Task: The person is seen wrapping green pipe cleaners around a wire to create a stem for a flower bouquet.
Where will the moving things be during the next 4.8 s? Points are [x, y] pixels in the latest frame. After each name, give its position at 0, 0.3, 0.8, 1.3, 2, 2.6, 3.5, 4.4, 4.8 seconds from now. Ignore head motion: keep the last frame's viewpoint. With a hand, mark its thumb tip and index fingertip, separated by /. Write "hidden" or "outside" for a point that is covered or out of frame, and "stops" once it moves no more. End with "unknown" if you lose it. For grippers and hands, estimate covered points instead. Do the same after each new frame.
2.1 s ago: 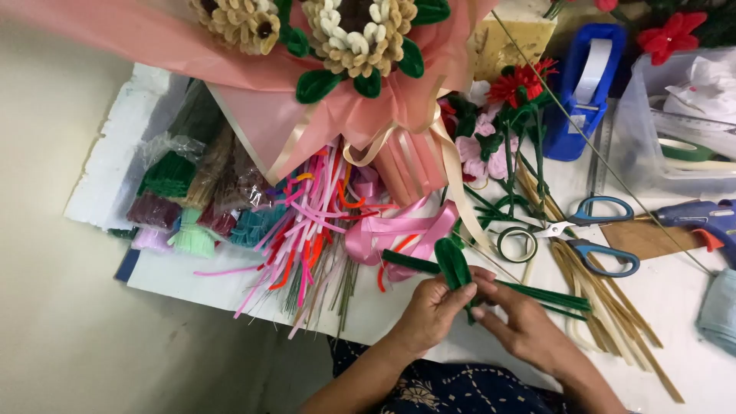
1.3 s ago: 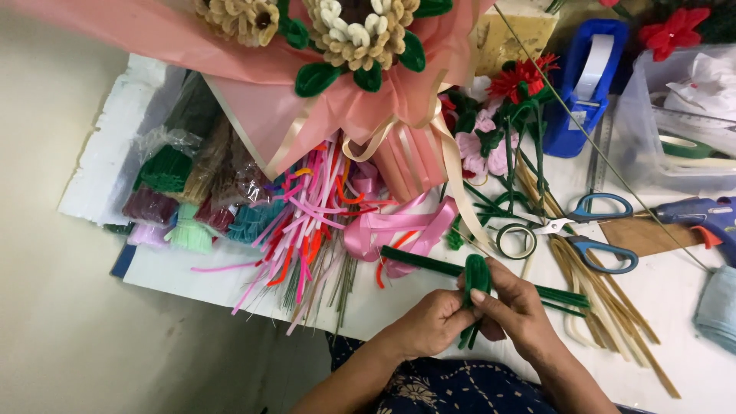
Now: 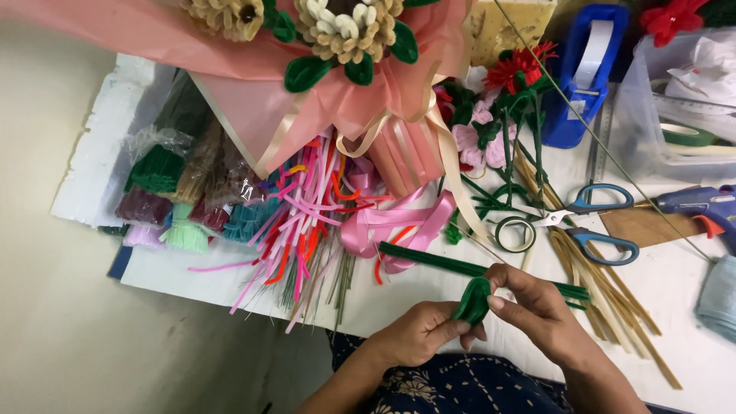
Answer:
folded green pipe cleaner leaf: [473, 302] [468, 307] [473, 306] [473, 311] [481, 320] [473, 312] [470, 279] stops
left hand: [467, 324]/[482, 334] [474, 336]/[484, 315] [471, 295]/[473, 294] [475, 300]/[473, 299] [475, 303]/[475, 307] [466, 290]/[467, 294] [452, 268]/[453, 265] [449, 258]/[452, 256] [461, 271]/[465, 268]
right hand: [490, 297]/[487, 301] [486, 295]/[489, 301] [481, 296]/[489, 307] [491, 294]/[492, 305] [494, 291]/[496, 301] [481, 289]/[479, 290] [466, 295]/[476, 301] [480, 288]/[489, 300] [478, 290]/[492, 301]

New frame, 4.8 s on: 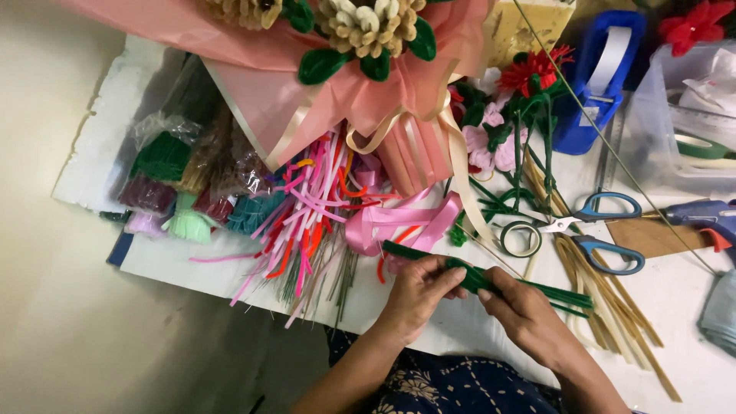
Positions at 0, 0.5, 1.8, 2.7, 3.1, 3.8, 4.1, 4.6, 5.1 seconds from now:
folded green pipe cleaner leaf: [474, 278] [474, 281] [484, 262] [521, 141] [553, 103] [550, 79] [544, 72] [569, 80] [572, 82]
left hand: [465, 273]/[469, 270] [463, 271]/[465, 273] [461, 246]/[492, 232] [547, 137]/[550, 162] [589, 97]/[586, 113] [578, 87]/[598, 79] [570, 76]/[599, 78] [591, 101]/[613, 90] [602, 107]/[620, 106]
right hand: [480, 293]/[493, 304] [485, 289]/[483, 296] [489, 271]/[509, 288] [527, 163]/[517, 180] [546, 123]/[533, 138] [559, 119]/[545, 127] [564, 119]/[546, 125] [605, 122]/[596, 147] [599, 116]/[589, 155]

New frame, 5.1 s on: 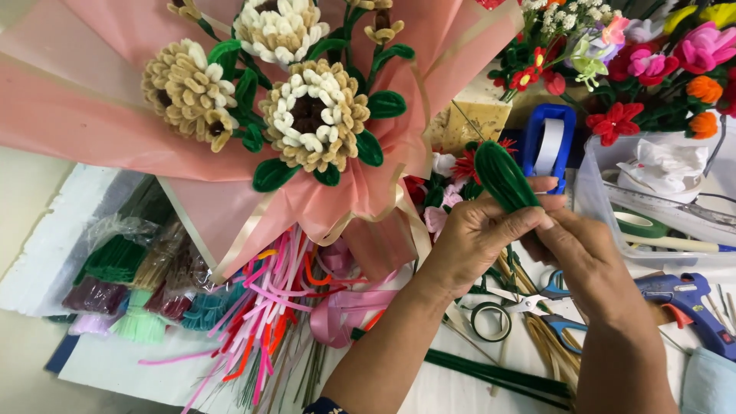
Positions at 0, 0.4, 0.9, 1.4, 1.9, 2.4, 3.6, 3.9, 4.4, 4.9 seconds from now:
folded green pipe cleaner leaf: [509, 187] [532, 221] [564, 247] [572, 254] [576, 267] [566, 240] [499, 183] [497, 182] [500, 189] [498, 180]
left hand: [537, 213]/[554, 211] [542, 250]/[554, 251] [560, 280]/[561, 305] [565, 285]/[575, 307] [570, 296]/[580, 314] [555, 272]/[558, 288] [521, 209]/[534, 206] [519, 210]/[534, 195] [522, 229]/[532, 228] [524, 227]/[535, 200]
right hand: [538, 218]/[536, 252] [583, 219]/[544, 194] [589, 233]/[544, 241] [632, 228]/[564, 205] [630, 222]/[584, 243] [572, 234]/[529, 227] [512, 238]/[492, 228] [515, 238]/[501, 246] [525, 246]/[507, 247] [526, 232]/[504, 240]

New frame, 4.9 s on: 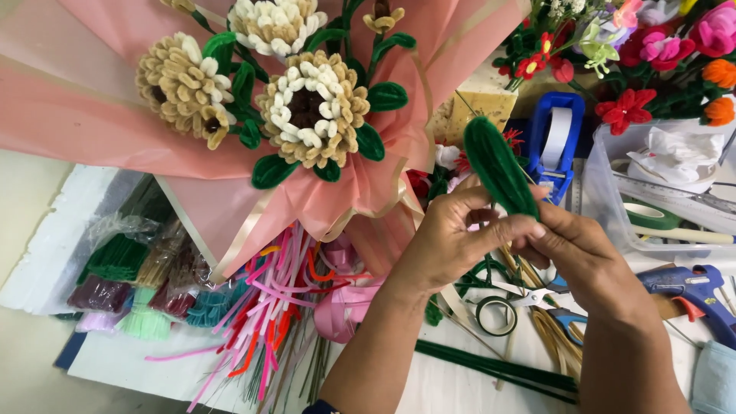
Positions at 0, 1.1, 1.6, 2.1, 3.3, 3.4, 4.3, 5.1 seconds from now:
folded green pipe cleaner leaf: [504, 175] [476, 169] [481, 172] [485, 167] [463, 183] [465, 187] [477, 170] [450, 165]
left hand: [530, 225]/[542, 195] [507, 201]/[510, 190] [513, 209]/[512, 205] [511, 200]/[508, 205] [514, 185]/[512, 174] [508, 184]/[505, 174] [515, 198]/[517, 188] [497, 181]/[495, 180]
right hand: [533, 228]/[509, 236] [520, 226]/[519, 209] [529, 224]/[535, 238] [525, 226]/[527, 226] [511, 212]/[514, 217] [504, 211]/[502, 223] [523, 209]/[526, 213] [520, 206]/[511, 192]

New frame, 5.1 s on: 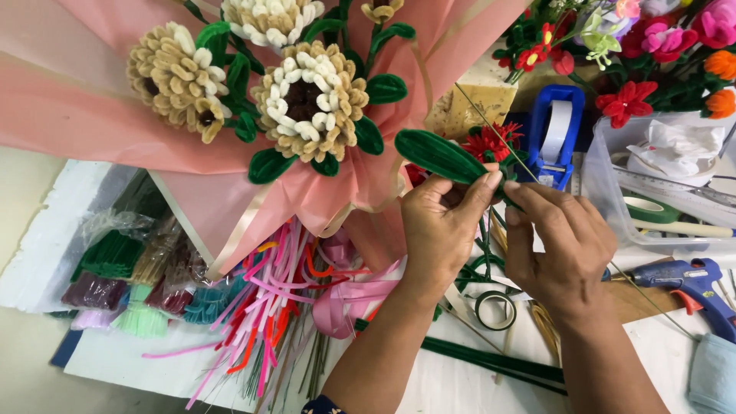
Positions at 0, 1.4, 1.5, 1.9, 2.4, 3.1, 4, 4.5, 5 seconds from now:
folded green pipe cleaner leaf: [449, 160] [512, 195] [526, 210] [548, 227] [561, 285] [562, 269] [565, 265] [564, 268] [551, 250]
left hand: [496, 176]/[494, 176] [510, 228]/[504, 253] [524, 243]/[529, 259] [540, 258]/[545, 277] [543, 314]/[563, 320] [546, 292]/[554, 293] [548, 292]/[550, 293] [557, 292]/[554, 295] [551, 265]/[560, 279]
right hand: [519, 202]/[510, 188] [561, 206]/[555, 162] [544, 217]/[541, 170] [572, 228]/[557, 171] [608, 275]/[569, 249] [597, 250]/[569, 244] [598, 239]/[563, 245] [596, 231]/[570, 250] [573, 227]/[552, 175]

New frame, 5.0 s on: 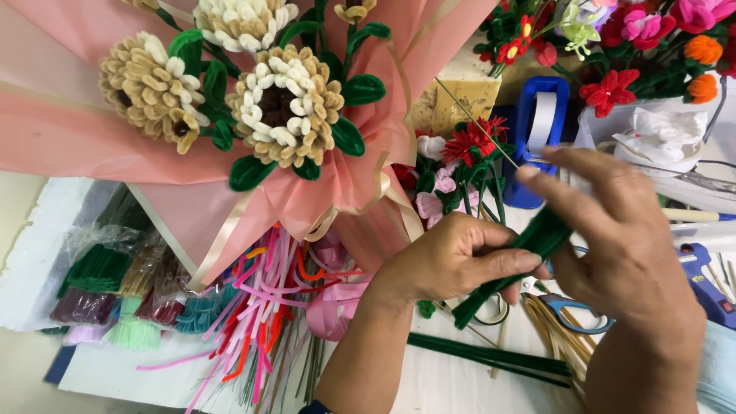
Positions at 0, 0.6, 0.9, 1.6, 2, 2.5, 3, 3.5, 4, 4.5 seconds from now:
folded green pipe cleaner leaf: [534, 245] [533, 247] [546, 256] [537, 252] [533, 260] [538, 247] [539, 255] [505, 202] [497, 180] [492, 183]
left hand: [533, 260]/[544, 273] [535, 264]/[541, 281] [538, 287]/[529, 299] [536, 277]/[535, 294] [531, 281]/[531, 293] [521, 278]/[529, 279] [527, 296]/[512, 300] [506, 241]/[520, 229] [512, 217]/[519, 218] [500, 206]/[502, 194]
right hand: [556, 220]/[530, 170] [581, 248]/[519, 193] [592, 228]/[538, 218] [585, 256]/[518, 197] [519, 252]/[515, 232] [590, 234]/[535, 225] [576, 237]/[535, 231] [545, 210]/[542, 190] [512, 232]/[489, 229] [515, 228]/[513, 239]

